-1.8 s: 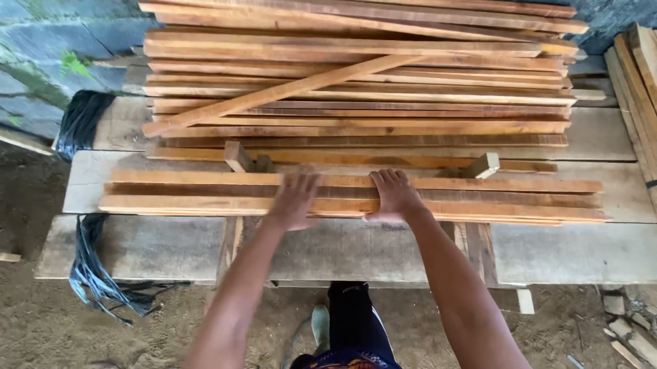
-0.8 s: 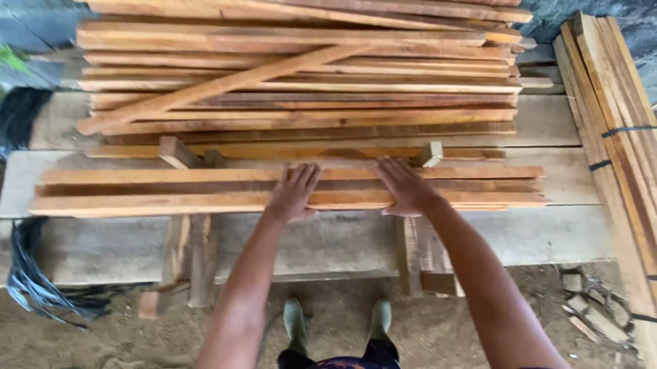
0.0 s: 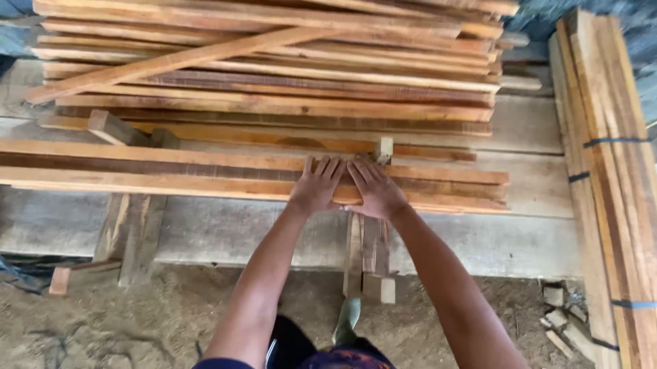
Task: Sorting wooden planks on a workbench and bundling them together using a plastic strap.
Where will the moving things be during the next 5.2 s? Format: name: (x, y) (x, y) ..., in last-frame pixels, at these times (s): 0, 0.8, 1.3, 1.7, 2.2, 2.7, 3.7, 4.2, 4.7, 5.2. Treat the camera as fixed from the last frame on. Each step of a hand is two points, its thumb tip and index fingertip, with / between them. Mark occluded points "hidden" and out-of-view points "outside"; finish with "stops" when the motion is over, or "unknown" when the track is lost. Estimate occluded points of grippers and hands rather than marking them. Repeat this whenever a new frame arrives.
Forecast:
stack of light orange wooden planks: (241, 191) (242, 195) (239, 194) (243, 193) (248, 195) (244, 193) (221, 194) stops
stack of planks with dark brown top: (241, 174) (242, 180) (239, 178) (245, 177) (255, 180) (247, 177) (227, 177) (234, 179) stops
orange wooden plank: (243, 161) (245, 166) (242, 165) (247, 165) (253, 168) (247, 165) (225, 165) stops
left hand: (338, 206)/(343, 162) (335, 208)/(343, 166) (334, 210)/(342, 166) (305, 209)/(316, 163) (223, 207)/(222, 157) (224, 204)/(221, 154) (193, 204)/(200, 160) (113, 202)/(95, 152) (114, 201)/(107, 149) (109, 202)/(104, 152)
right hand: (349, 205)/(346, 164) (403, 213)/(403, 166) (360, 214)/(384, 166) (361, 212)/(381, 166) (373, 215)/(394, 165) (253, 210)/(268, 154) (245, 209)/(257, 162) (237, 211)/(249, 156) (174, 203)/(183, 154) (175, 206)/(184, 155)

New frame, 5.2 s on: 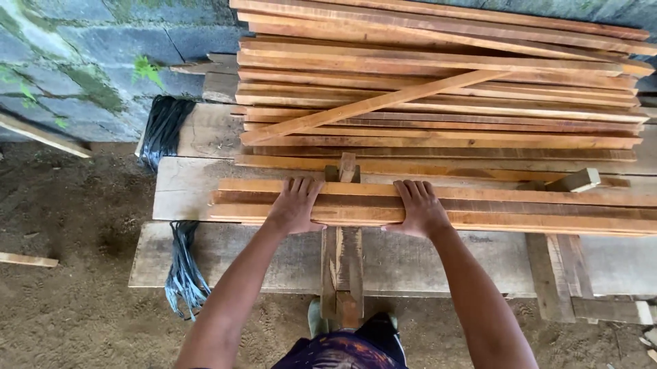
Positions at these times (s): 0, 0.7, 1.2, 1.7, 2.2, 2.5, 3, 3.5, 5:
left hand: (321, 229)/(322, 181) (270, 224)/(238, 192) (232, 234)/(202, 205) (254, 220)/(219, 211) (264, 214)/(240, 209) (258, 214)/(231, 208) (257, 219)/(211, 212) (256, 217)/(223, 205) (236, 213)/(232, 203)
right hand: (386, 231)/(395, 182) (381, 227)/(382, 191) (385, 219)/(382, 203) (387, 217)/(383, 201) (387, 217)/(386, 207) (381, 217)/(380, 209) (392, 220)/(391, 211) (403, 221)/(404, 208) (385, 217)/(382, 204)

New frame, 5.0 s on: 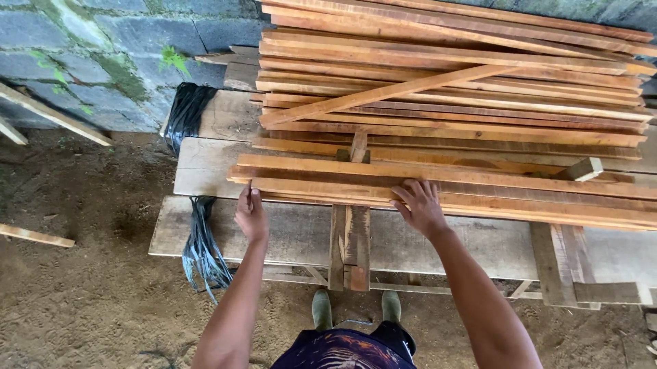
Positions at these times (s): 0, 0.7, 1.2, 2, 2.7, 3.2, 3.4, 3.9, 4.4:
left hand: (254, 191)/(250, 182) (255, 185)/(251, 182) (254, 184)/(250, 182) (236, 184)/(234, 177) (229, 175)/(228, 174) (236, 190)/(230, 171) (240, 190)/(235, 173) (252, 189)/(250, 174) (255, 201)/(259, 185)
right hand: (395, 201)/(392, 188) (379, 198)/(378, 188) (379, 198)/(379, 188) (383, 190)/(381, 180) (375, 187)/(376, 173) (384, 186)/(382, 173) (389, 187)/(387, 173) (397, 188)/(395, 175) (395, 186)/(394, 174)

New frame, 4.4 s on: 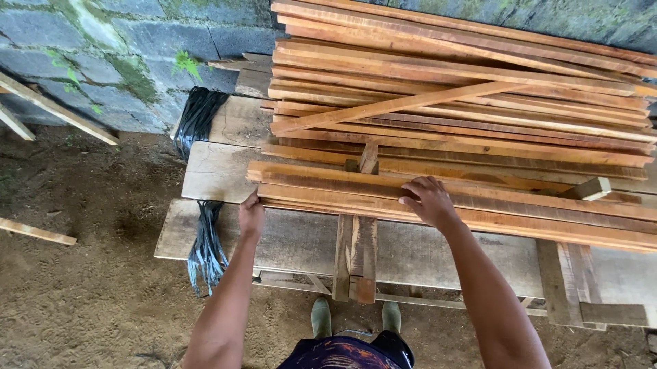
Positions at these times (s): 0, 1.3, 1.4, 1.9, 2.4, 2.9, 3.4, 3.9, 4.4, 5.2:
left hand: (261, 207)/(267, 192) (263, 204)/(264, 186) (263, 203)/(264, 186) (248, 186)/(254, 173) (247, 197)/(245, 170) (253, 199)/(261, 174) (254, 207)/(263, 181) (257, 192)/(268, 178) (262, 164)/(263, 163) (328, 176)/(323, 152)
right hand: (404, 200)/(403, 187) (401, 201)/(399, 195) (401, 199)/(398, 193) (401, 190)/(403, 182) (396, 186)/(404, 180) (404, 191)/(413, 184) (409, 192)/(414, 184) (406, 193)/(412, 186) (405, 193)/(405, 183) (391, 198)/(398, 170)

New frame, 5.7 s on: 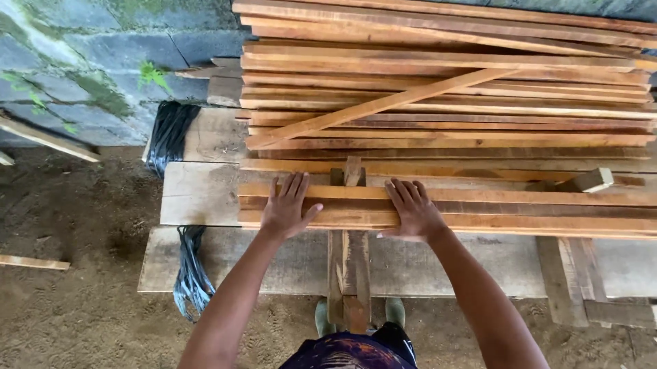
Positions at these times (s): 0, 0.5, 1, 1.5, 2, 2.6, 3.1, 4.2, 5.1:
stack of light orange wooden planks: (470, 223) (470, 219) (473, 221) (474, 222) (470, 224) (461, 222) (470, 223) (462, 220) (457, 233)
left hand: (319, 207)/(306, 175) (321, 232)/(324, 185) (326, 230)/(328, 187) (375, 231)/(390, 192) (369, 235)/(387, 193) (406, 236)/(413, 186) (409, 235)/(416, 187) (405, 209)/(420, 197) (389, 234)/(397, 222)
right hand: (381, 232)/(385, 182) (376, 227)/(388, 179) (377, 224)/(392, 184) (391, 234)/(393, 186) (497, 244)/(499, 189) (492, 239)/(491, 189) (499, 232)/(514, 188) (520, 227)/(525, 198) (514, 244)/(517, 218)

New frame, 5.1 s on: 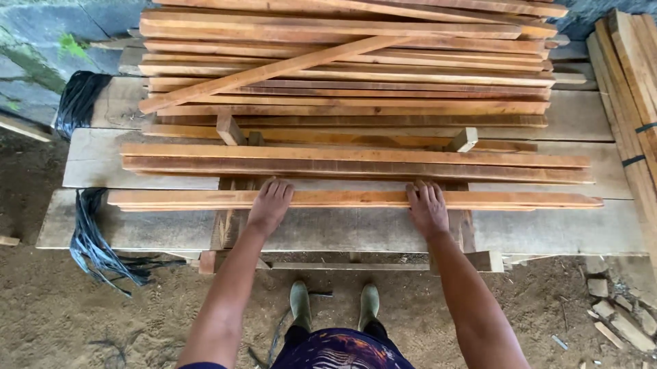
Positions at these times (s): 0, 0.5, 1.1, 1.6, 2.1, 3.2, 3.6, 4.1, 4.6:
stack of light orange wooden planks: (354, 199) (353, 202) (352, 229) (352, 237) (352, 236) (350, 247) stops
left hand: (286, 199)/(290, 186) (290, 210)/(289, 195) (286, 231)/(285, 220) (289, 237)/(284, 226) (334, 237)/(338, 225) (287, 234)/(269, 234) (296, 194)/(287, 198) (274, 162)/(271, 174) (272, 159)/(268, 171)
right hand: (412, 211)/(409, 185) (409, 212)/(415, 206) (414, 242)/(417, 236) (411, 247)/(416, 241) (365, 247)/(366, 232) (391, 241)/(416, 243) (403, 201)/(414, 201) (417, 165)/(422, 180) (419, 161)/(421, 174)

